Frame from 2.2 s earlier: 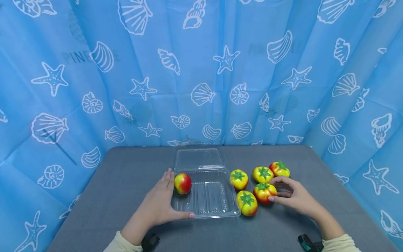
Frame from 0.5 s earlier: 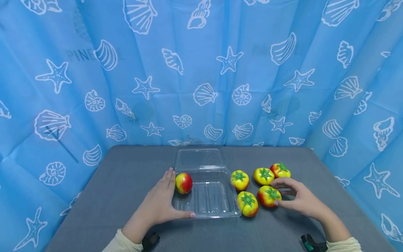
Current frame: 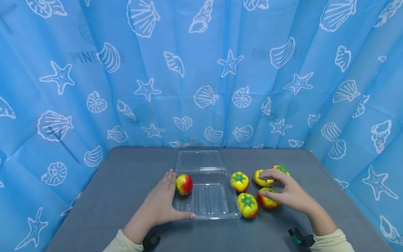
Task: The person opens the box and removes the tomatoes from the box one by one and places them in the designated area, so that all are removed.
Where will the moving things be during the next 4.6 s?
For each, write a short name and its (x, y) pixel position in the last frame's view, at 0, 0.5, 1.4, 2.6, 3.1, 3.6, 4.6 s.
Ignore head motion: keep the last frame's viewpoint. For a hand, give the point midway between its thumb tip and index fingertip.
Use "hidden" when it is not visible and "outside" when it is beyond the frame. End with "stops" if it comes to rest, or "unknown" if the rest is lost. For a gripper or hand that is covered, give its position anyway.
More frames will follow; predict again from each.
yellow-red tomato with green top: (184, 184) (184, 184) (184, 184) (187, 186) (191, 192) (193, 196) (194, 196)
right hand: (263, 185) (236, 176) (195, 182) (194, 185) (198, 191) (196, 195) (196, 195)

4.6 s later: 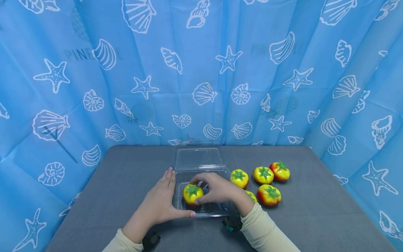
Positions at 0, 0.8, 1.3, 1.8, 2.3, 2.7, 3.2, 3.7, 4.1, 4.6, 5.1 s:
yellow-red tomato with green top: (193, 195) (197, 189) (204, 186) (209, 184) (215, 182) (223, 181) (242, 180) (263, 178) (275, 176) (281, 176) (287, 180)
right hand: (196, 194) (200, 188) (208, 185) (212, 183) (219, 181) (227, 179) (247, 178) (268, 176) (280, 174) (286, 174) (292, 177)

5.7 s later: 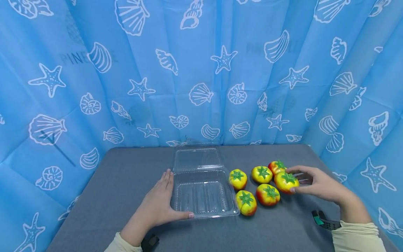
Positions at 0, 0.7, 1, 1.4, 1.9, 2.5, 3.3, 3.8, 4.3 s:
right hand: (292, 180) (292, 184) (291, 184) (290, 186) (290, 187) (290, 187) (291, 186) (290, 179) (282, 173)

